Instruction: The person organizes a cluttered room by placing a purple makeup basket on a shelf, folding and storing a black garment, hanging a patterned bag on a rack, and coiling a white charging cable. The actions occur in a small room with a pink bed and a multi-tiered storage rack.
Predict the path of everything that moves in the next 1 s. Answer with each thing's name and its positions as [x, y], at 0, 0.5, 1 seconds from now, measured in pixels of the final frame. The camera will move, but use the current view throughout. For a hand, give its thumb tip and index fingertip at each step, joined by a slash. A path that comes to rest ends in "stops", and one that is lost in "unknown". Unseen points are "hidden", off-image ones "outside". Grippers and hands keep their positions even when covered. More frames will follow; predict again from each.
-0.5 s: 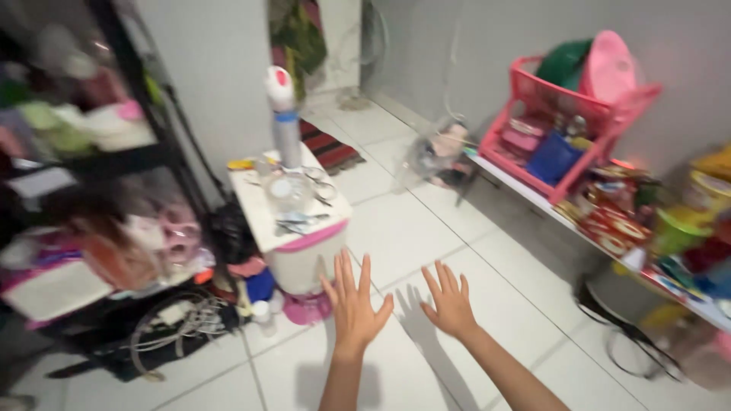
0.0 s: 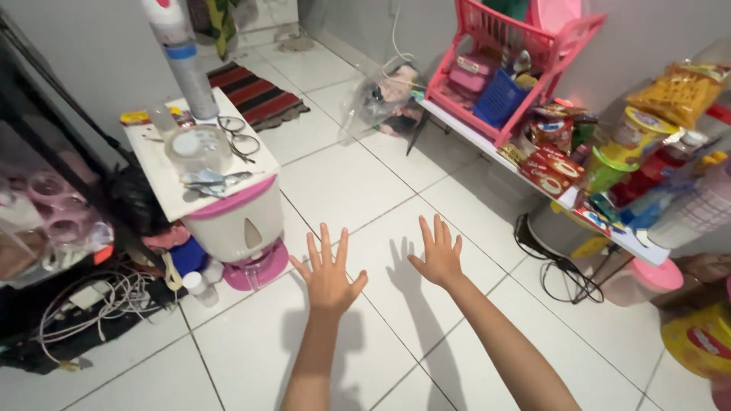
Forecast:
right hand: [411, 259]/[423, 218] [424, 272]/[444, 236] [414, 262]/[433, 225]

